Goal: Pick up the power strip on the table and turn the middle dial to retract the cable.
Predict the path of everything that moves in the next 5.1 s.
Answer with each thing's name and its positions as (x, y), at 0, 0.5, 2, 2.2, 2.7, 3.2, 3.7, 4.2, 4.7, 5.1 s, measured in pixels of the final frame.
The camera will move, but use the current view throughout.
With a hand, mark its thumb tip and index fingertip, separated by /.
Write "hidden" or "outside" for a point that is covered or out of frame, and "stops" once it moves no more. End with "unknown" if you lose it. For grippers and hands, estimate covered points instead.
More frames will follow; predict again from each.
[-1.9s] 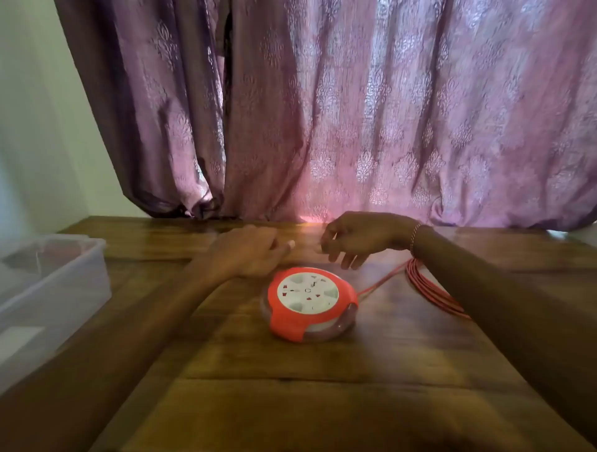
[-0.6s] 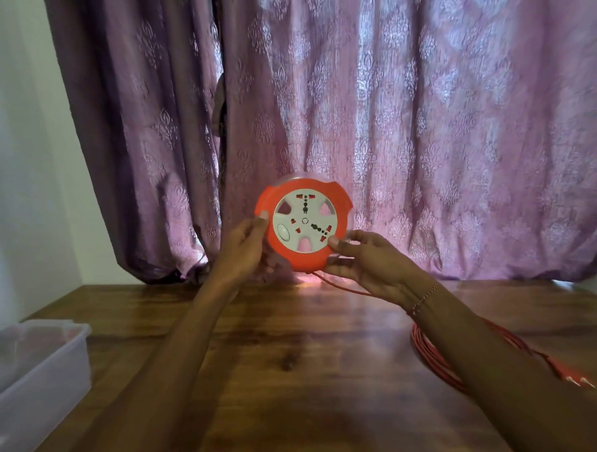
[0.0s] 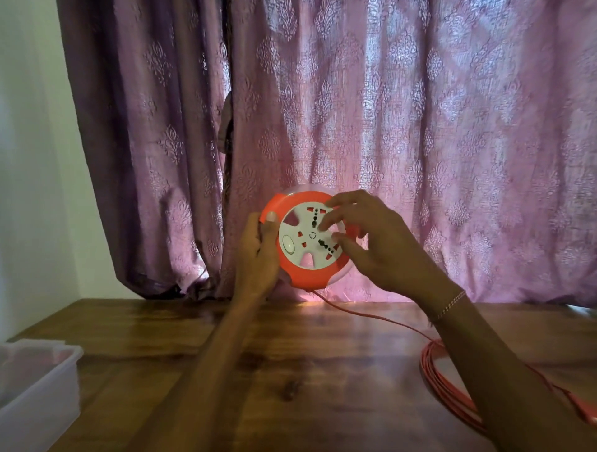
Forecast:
right hand: (337, 235)/(325, 225) (330, 270)/(303, 260) (319, 259)/(295, 233) (300, 240)/(307, 205) (340, 265)/(299, 247) (320, 256)/(297, 228) (324, 231)/(314, 218) (329, 261)/(296, 242) (306, 245)/(318, 211) (348, 265)/(308, 257)

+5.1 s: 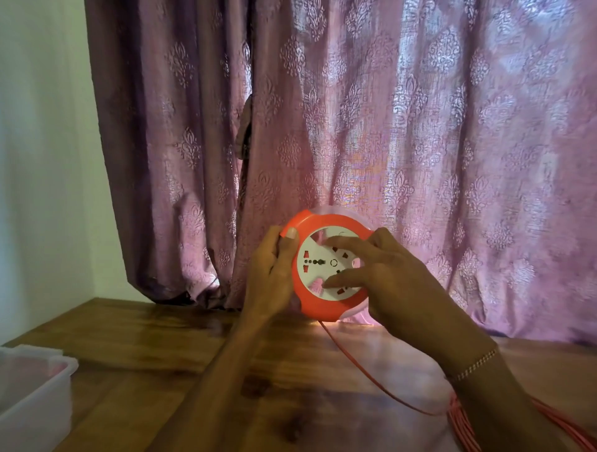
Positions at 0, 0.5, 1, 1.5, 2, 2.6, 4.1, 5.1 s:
orange and white round power strip reel with cable: (332, 264) (337, 263) (339, 261) (335, 257) (340, 258) (344, 262) (341, 255) (337, 252)
left hand: (293, 229)/(299, 247) (296, 225)/(301, 244) (298, 221)/(300, 243) (293, 219)/(297, 238) (298, 220)/(301, 240) (304, 221)/(310, 241) (298, 215)/(300, 237) (294, 213)/(299, 234)
right hand: (370, 294)/(324, 282) (364, 298)/(320, 282) (330, 287)/(329, 240) (363, 272)/(339, 257) (353, 282)/(321, 274) (356, 282)/(318, 264) (327, 263)/(339, 220) (348, 277)/(315, 241)

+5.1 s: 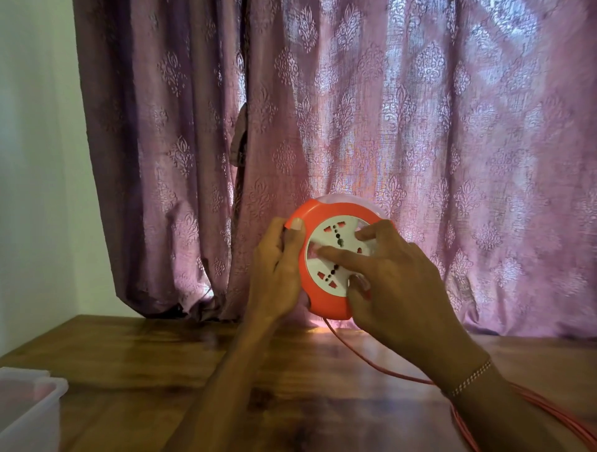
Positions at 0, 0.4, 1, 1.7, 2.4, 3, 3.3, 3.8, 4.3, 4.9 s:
right hand: (353, 280)/(318, 245) (335, 261)/(347, 230) (357, 281)/(320, 263) (353, 255)/(349, 241) (329, 275)/(337, 232) (375, 308)/(320, 274) (357, 284)/(320, 259) (348, 257)/(353, 232) (364, 287)/(324, 261) (345, 262)/(340, 243)

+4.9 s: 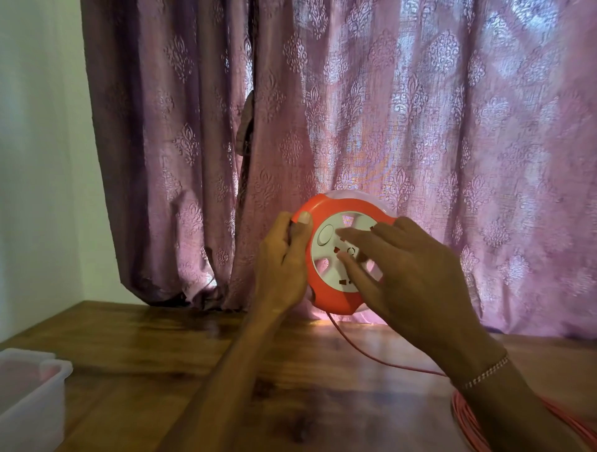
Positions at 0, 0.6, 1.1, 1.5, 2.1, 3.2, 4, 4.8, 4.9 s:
right hand: (350, 253)/(346, 234) (368, 273)/(327, 252) (354, 245)/(356, 216) (364, 285)/(328, 265) (344, 252)/(353, 219) (352, 276)/(338, 230) (370, 276)/(331, 267) (372, 271)/(338, 264) (370, 285)/(332, 268)

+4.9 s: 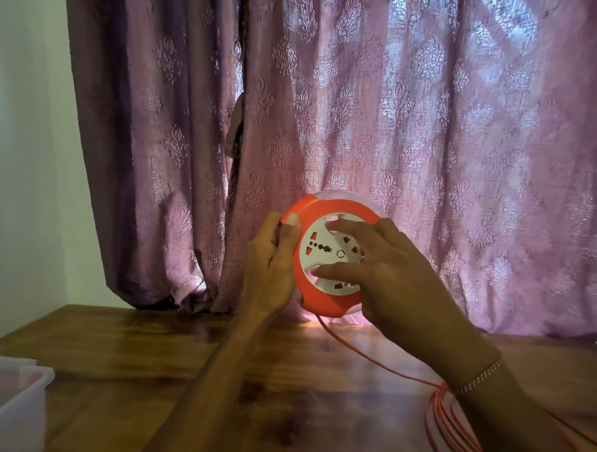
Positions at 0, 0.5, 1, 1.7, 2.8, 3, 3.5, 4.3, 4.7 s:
right hand: (357, 287)/(320, 270) (357, 271)/(319, 254) (325, 264)/(338, 228) (354, 282)/(317, 269) (357, 278)/(315, 260) (349, 279)/(318, 243) (343, 252)/(344, 227) (327, 263)/(336, 221) (357, 262)/(334, 253)

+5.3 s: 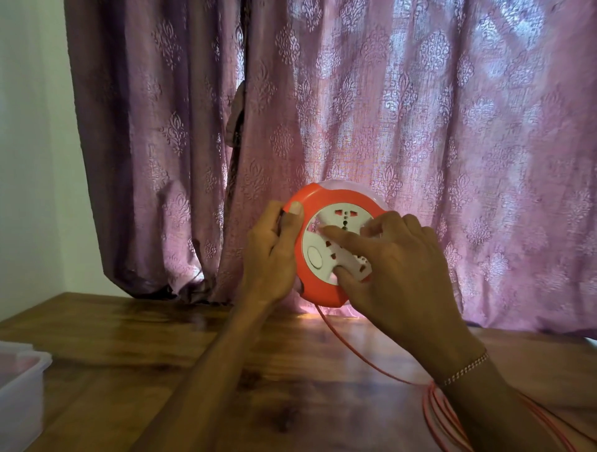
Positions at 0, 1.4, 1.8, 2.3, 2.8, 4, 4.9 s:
right hand: (340, 264)/(329, 222) (323, 248)/(345, 211) (353, 253)/(327, 242) (355, 261)/(317, 234) (338, 242)/(345, 217) (337, 247)/(342, 221) (328, 258)/(342, 216)

